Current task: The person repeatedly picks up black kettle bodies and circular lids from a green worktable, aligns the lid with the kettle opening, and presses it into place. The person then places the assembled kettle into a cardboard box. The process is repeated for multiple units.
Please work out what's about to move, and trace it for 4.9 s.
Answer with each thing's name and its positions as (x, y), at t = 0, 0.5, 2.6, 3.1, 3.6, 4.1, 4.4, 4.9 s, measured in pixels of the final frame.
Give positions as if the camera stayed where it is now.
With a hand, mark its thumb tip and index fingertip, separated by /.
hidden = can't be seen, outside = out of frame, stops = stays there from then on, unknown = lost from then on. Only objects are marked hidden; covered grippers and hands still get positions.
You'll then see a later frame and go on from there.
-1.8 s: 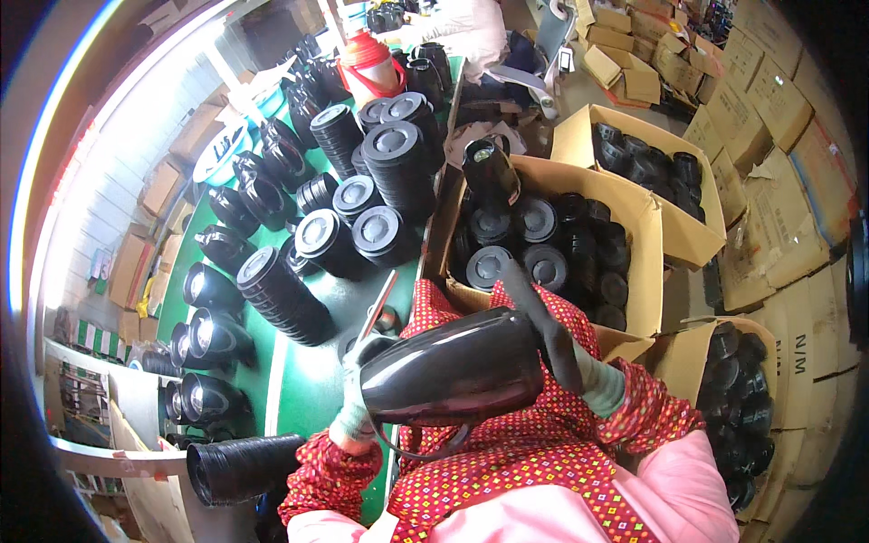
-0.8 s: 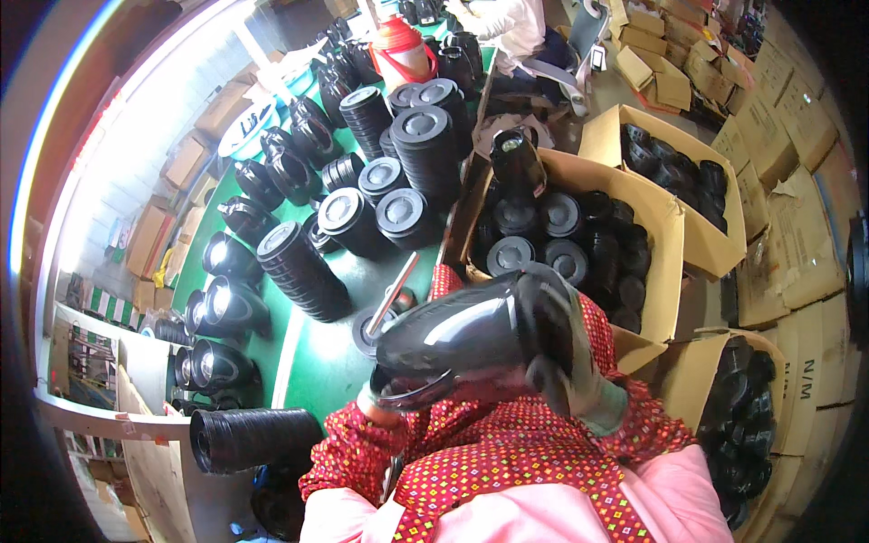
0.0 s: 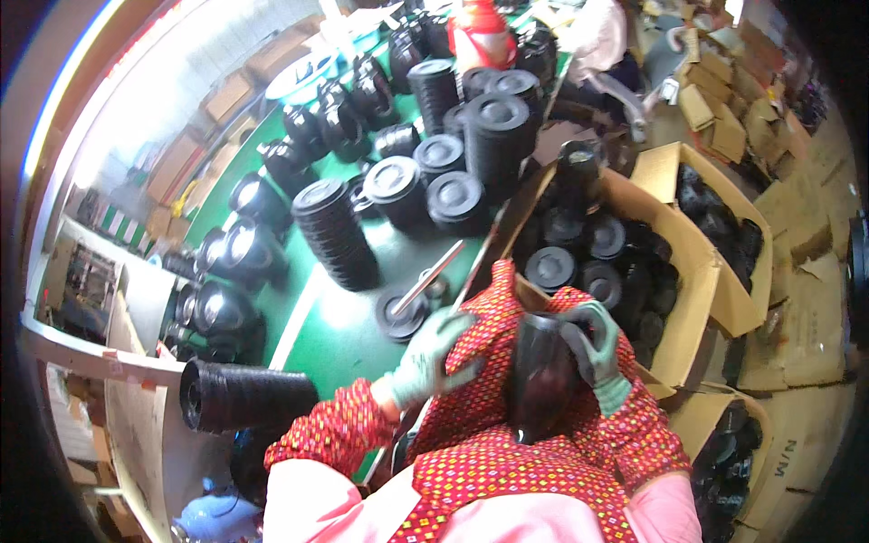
glossy black kettle body: (540, 377) (551, 367) (578, 314) (578, 314) (578, 314) (578, 314) (578, 314) (549, 342)
metal T-handle tool: (429, 281) (441, 273) (569, 289) (587, 289) (571, 281) (578, 293) (582, 284) (433, 254)
round black lid: (550, 323) (554, 330) (564, 285) (564, 285) (564, 285) (564, 285) (564, 285) (571, 318)
left hand: (469, 371)/(470, 320) (420, 302)/(426, 271) (537, 292)/(550, 281) (549, 320)/(568, 292) (630, 345)/(642, 317) (607, 381)/(612, 375) (600, 358)/(594, 348) (482, 281)/(491, 252)
right hand: (562, 332)/(564, 321) (562, 338)/(562, 319) (588, 332)/(583, 276) (596, 277)/(579, 255) (541, 280)/(545, 299) (566, 310)/(552, 297) (571, 301)/(567, 286) (582, 389)/(576, 323)

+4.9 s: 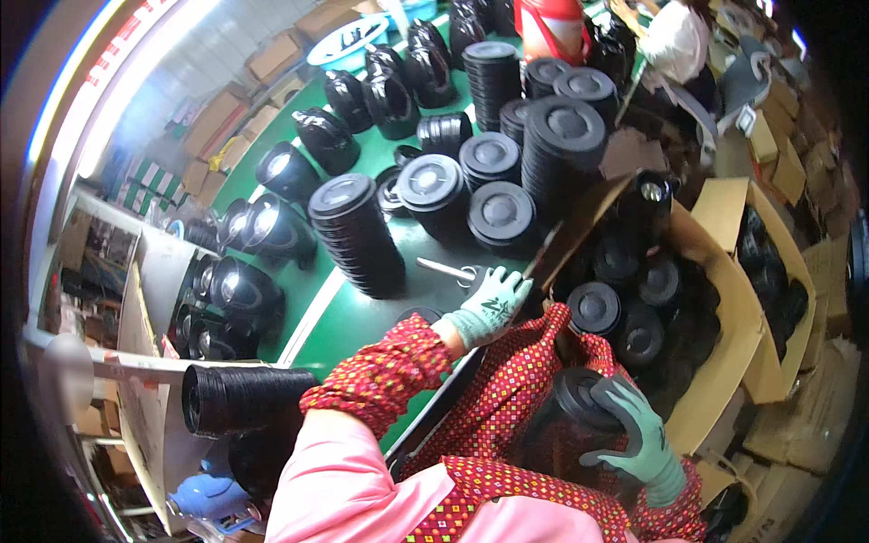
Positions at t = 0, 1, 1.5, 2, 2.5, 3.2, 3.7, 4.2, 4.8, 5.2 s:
glossy black kettle body: (559, 428) (293, 98) (371, 129) (364, 132) stops
glossy black kettle body: (289, 174) (289, 174) (289, 174) (298, 176) (249, 104) (524, 350) (435, 348) (419, 337) (444, 381) (454, 376)
round black lid: (501, 212) (501, 212) (501, 212) (501, 212) (501, 212) (501, 212) (501, 212) (482, 225) (486, 398) (542, 398)
left hand: (510, 311)/(526, 280) (303, 156)/(304, 141) (364, 149)/(363, 153) (294, 173)/(289, 168) (261, 136)/(245, 118) (413, 371)/(387, 303) (428, 368)/(431, 326) (417, 347)/(425, 311) (434, 381)/(444, 357) (403, 362)/(411, 342)
right hand: (582, 466)/(597, 396) (485, 295)/(473, 284) (486, 329)/(480, 321) (482, 332)/(478, 323) (473, 315)/(470, 293) (597, 352)/(567, 322) (489, 266)/(492, 228) (475, 253)/(482, 195) (471, 438)/(487, 336) (567, 418)/(564, 336)

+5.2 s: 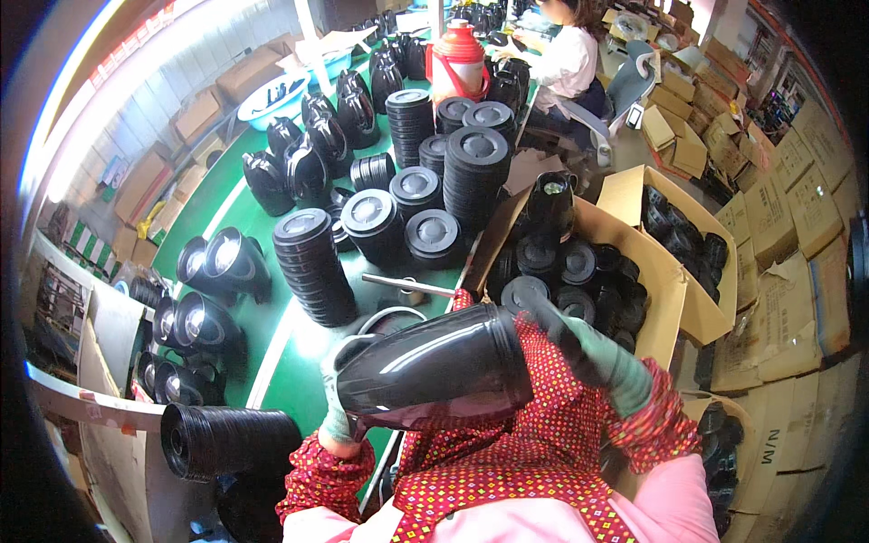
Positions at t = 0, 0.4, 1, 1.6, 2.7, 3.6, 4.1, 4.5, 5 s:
glossy black kettle body: (428, 371) (476, 377) (465, 421) (460, 397) (485, 423) (551, 391) (534, 395) (554, 355) (554, 355)
metal T-handle tool: (409, 288) (409, 288) (409, 288) (409, 288) (409, 288) (409, 288) (423, 287) (541, 307) (551, 312)
round black lid: (513, 356) (557, 358) (526, 431) (543, 398) (558, 430) (578, 335) (538, 356) (561, 327) (561, 327)
left hand: (385, 356)/(388, 338) (407, 361)/(397, 341) (489, 435)/(512, 384) (410, 377)/(416, 360) (482, 374)/(505, 357) (459, 415)/(482, 379) (401, 302)/(413, 279) (528, 327)/(539, 279) (564, 370)/(561, 372)
right hand: (542, 343)/(518, 293) (549, 346)/(536, 290) (514, 491)/(492, 433) (578, 403)/(557, 334) (555, 500)/(527, 448) (562, 337)/(540, 327) (530, 334)/(514, 326) (528, 302)/(517, 284) (545, 336)/(529, 329)

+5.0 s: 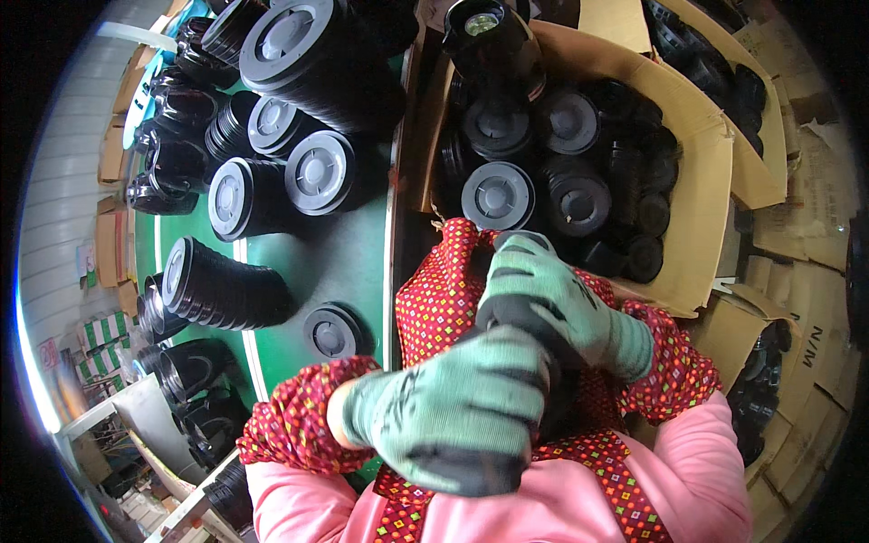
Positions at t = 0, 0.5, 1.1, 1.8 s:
metal T-handle tool: (476, 334) (511, 303) (502, 309) (529, 305)
left hand: (499, 488)/(508, 458) (392, 442)/(432, 416) (467, 309)/(479, 277) (495, 360)/(509, 314)
right hand: (504, 332)/(483, 303) (531, 359)/(514, 294) (538, 352)/(522, 258) (501, 237)/(482, 224)

